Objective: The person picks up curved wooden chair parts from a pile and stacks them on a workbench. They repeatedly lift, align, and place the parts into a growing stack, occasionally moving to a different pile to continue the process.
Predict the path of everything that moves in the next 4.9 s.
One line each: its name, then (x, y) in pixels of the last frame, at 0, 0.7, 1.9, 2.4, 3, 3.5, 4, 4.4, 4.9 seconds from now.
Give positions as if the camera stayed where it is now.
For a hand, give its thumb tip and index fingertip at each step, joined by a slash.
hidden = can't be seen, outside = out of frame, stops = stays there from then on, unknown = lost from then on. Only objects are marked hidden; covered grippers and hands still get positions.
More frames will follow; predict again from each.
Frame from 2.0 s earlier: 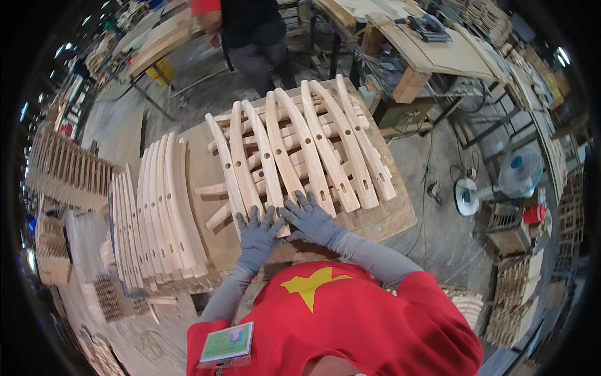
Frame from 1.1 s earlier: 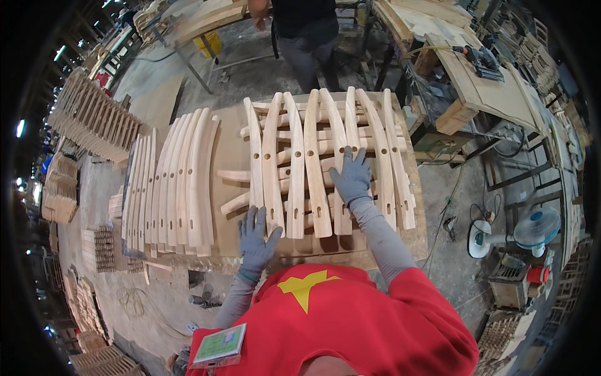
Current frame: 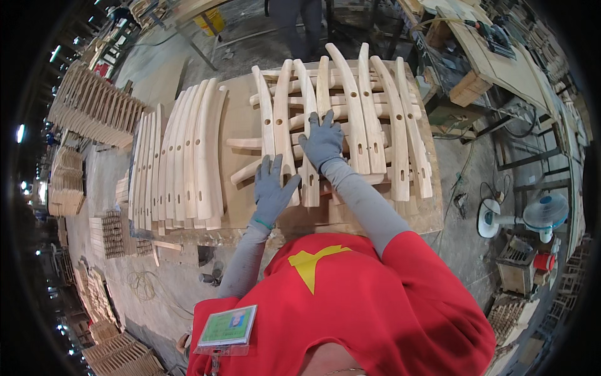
pair of curved wooden chair legs: (318, 122) (319, 137) stops
left hand: (298, 178)/(277, 155) (312, 188)/(296, 161) (300, 171)/(272, 151) (300, 190)/(278, 165) (300, 202)/(280, 178) (301, 183)/(270, 163) (303, 178)/(272, 157) (298, 174)/(269, 150) (341, 231)/(338, 196)
right hand: (303, 137)/(316, 114) (383, 123)/(402, 104) (348, 130)/(361, 105) (374, 140)/(392, 119) (391, 151)/(412, 130) (392, 150)/(413, 131) (395, 151)/(415, 132) (397, 145)/(414, 130) (393, 179)/(415, 152)

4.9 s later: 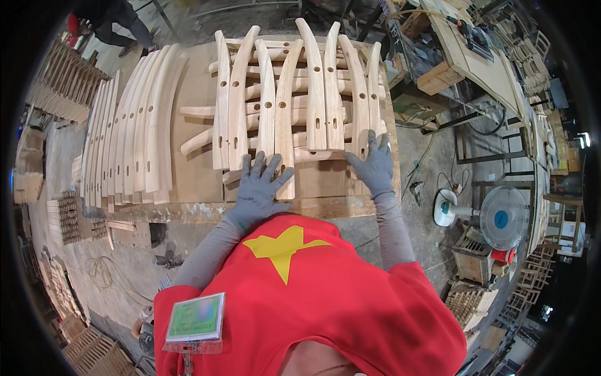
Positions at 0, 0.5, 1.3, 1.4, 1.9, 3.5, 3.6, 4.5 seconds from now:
bundle of curved wooden chair legs: hidden hidden (72, 166) (72, 166) (81, 143) (71, 158) (69, 158) (229, 129)
bundle of curved wooden chair legs: (153, 111) (153, 111) (153, 111) (153, 111) (152, 113) (155, 107) (153, 107) (248, 106)
left hand: (293, 207)/(290, 169) (296, 204)/(295, 168) (133, 207)/(117, 205) (116, 208)/(104, 209) (89, 168)/(86, 162) (68, 185)/(75, 178) (67, 188)/(75, 180) (266, 141)/(272, 123)
right hand: (349, 156)/(375, 130) (350, 155)/(373, 130) (167, 160)/(185, 137) (165, 153)/(187, 135) (163, 145)/(175, 139) (155, 137)/(164, 131) (152, 137)/(162, 130) (268, 136)/(263, 91)

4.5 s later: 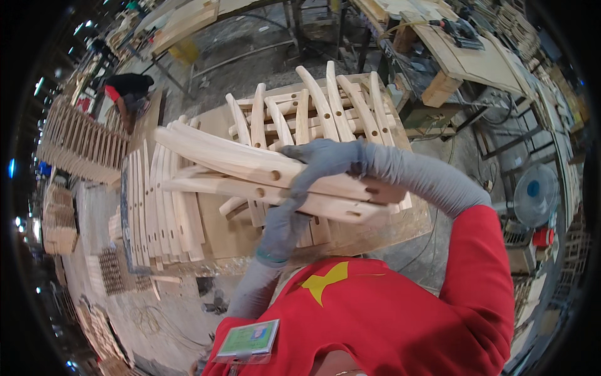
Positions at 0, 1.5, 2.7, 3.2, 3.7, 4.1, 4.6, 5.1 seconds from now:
bundle of curved wooden chair legs: (263, 194) (322, 160) (325, 154) (320, 164) (322, 171) (320, 167) (330, 143) (330, 139)
bundle of curved wooden chair legs: (275, 171) (326, 178) (330, 170) (326, 181) (322, 188) (319, 184) (332, 157) (332, 154)
left hand: (297, 198)/(300, 179) (217, 181)/(219, 169) (295, 209)/(260, 169) (342, 188)/(335, 149) (310, 137)/(306, 105) (320, 195)/(316, 153) (334, 170)/(330, 137) (267, 198)/(253, 182)
right hand: (298, 195)/(285, 151) (410, 119)/(395, 116) (322, 105)/(309, 77) (356, 112)/(354, 84) (394, 109)/(397, 86) (373, 178)/(363, 142) (375, 157)/(368, 120) (353, 178)/(351, 151)

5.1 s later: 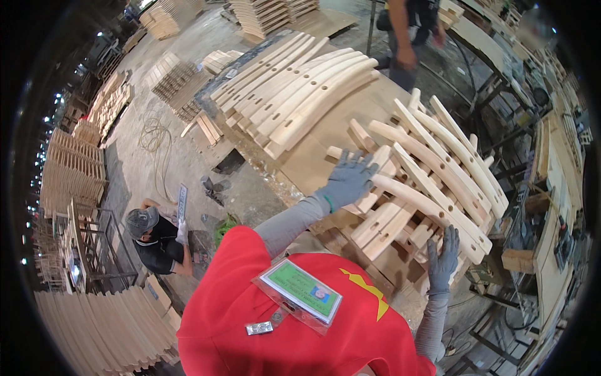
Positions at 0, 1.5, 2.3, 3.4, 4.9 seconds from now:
curved wooden chair leg: hidden (288, 108) (375, 251) (368, 261) (406, 257)
curved wooden chair leg: (319, 99) (324, 98) (396, 245) (401, 234) (412, 243)
left hand: (370, 184)/(375, 162) (288, 121)/(299, 107) (379, 244)/(391, 240) (354, 194)/(348, 166) (353, 191)/(349, 171)
right hand: (429, 242)/(448, 226) (301, 156)/(325, 134) (391, 277)/(400, 242) (439, 304)/(448, 298) (456, 290)/(459, 280)

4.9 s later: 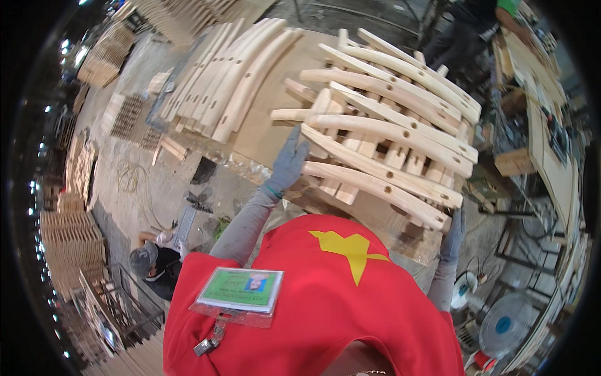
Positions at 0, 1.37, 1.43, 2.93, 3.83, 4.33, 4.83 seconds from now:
curved wooden chair leg: (387, 174) (401, 182) stops
curved wooden chair leg: hidden (190, 72) (193, 70) (325, 88) (322, 96) stops
curved wooden chair leg: hidden (234, 68) (236, 67) (348, 95) (337, 101) stops
curved wooden chair leg: hidden (205, 75) (205, 75) hidden hidden (207, 70) (286, 44)
curved wooden chair leg: hidden (229, 65) (229, 65) hidden hidden (233, 62) (304, 48)
left hand: (304, 144)/(295, 127) (193, 94)/(189, 84) (189, 96)/(186, 85) (324, 101)/(324, 99) (243, 78)/(233, 70) (196, 95)/(195, 93) (270, 84)/(273, 72)
right hand: (457, 210)/(457, 199) (222, 92)/(237, 94) (219, 93)/(234, 95) (333, 112)/(356, 111) (255, 95)/(268, 89) (207, 90)/(229, 90) (266, 99)/(296, 85)

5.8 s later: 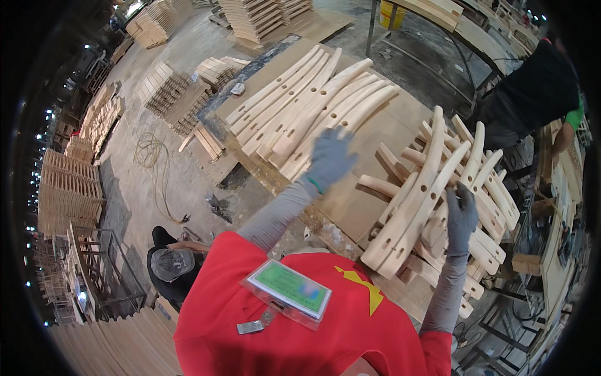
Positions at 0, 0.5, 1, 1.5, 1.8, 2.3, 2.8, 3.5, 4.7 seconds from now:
pair of curved wooden chair legs: (319, 96) (336, 100) (479, 225) (476, 235) (477, 233) (484, 228) stops
curved wooden chair leg: hidden hidden (345, 124) (345, 124) (345, 124) (345, 124) (351, 126) (360, 132) (425, 142)
curved wooden chair leg: hidden hidden hidden hidden hidden (331, 114) (331, 114) (331, 114) (390, 131)
left hand: (355, 156)/(348, 133) (320, 155)/(302, 120) (411, 295)/(441, 242) (428, 289)/(429, 291) (420, 301)/(422, 298) (358, 204)/(358, 176) (309, 185)/(314, 183) (296, 168)/(290, 154) (377, 183)/(388, 147)
right hand: (448, 190)/(454, 183) (317, 124)/(346, 116) (467, 241)/(486, 224) (471, 245)/(478, 243) (454, 240)/(480, 241) (437, 211)/(455, 197) (334, 145)/(340, 145) (341, 148)/(349, 149) (403, 145)/(422, 140)

